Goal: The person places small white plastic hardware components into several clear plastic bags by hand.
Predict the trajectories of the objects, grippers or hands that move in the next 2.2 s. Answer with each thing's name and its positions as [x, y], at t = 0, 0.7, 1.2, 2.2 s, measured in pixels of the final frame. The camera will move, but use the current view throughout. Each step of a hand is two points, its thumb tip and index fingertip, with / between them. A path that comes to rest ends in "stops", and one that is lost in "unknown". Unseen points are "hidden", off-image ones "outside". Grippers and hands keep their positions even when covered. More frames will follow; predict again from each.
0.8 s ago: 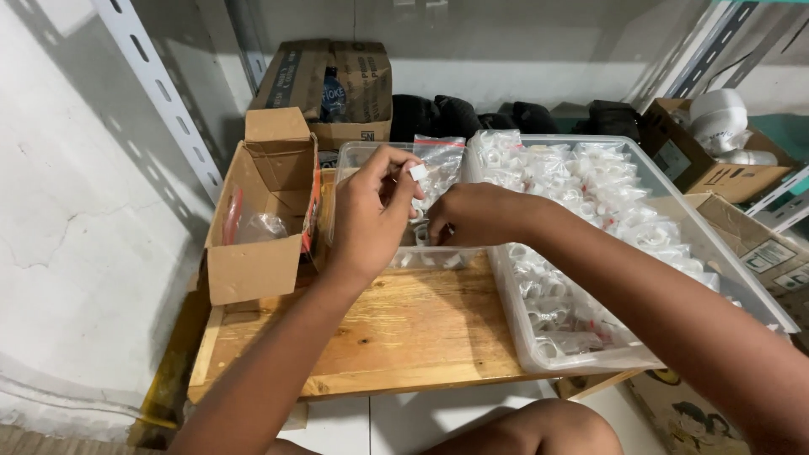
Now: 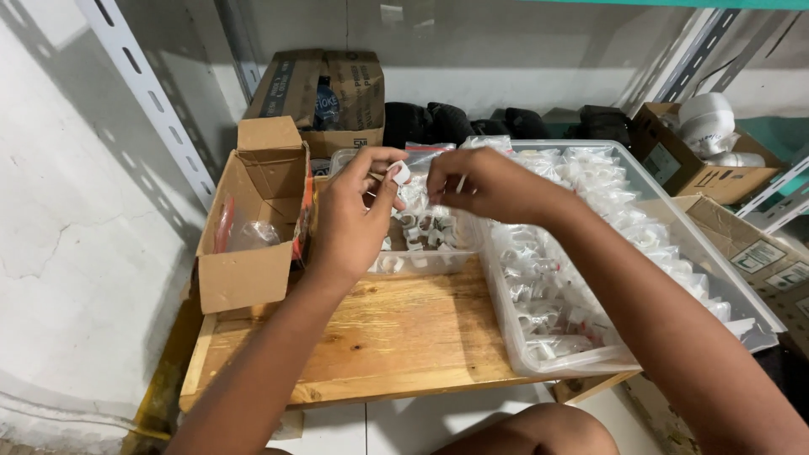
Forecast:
small white plastic clip: [401, 173] [415, 182] [418, 180] [417, 174]
left hand: [390, 172]/[404, 159] [406, 185]/[414, 171] [410, 186]/[414, 174] [412, 180]/[413, 170]
right hand: [444, 201]/[438, 193] [434, 163]/[434, 139] [430, 162]/[432, 145] [429, 164]/[427, 155]

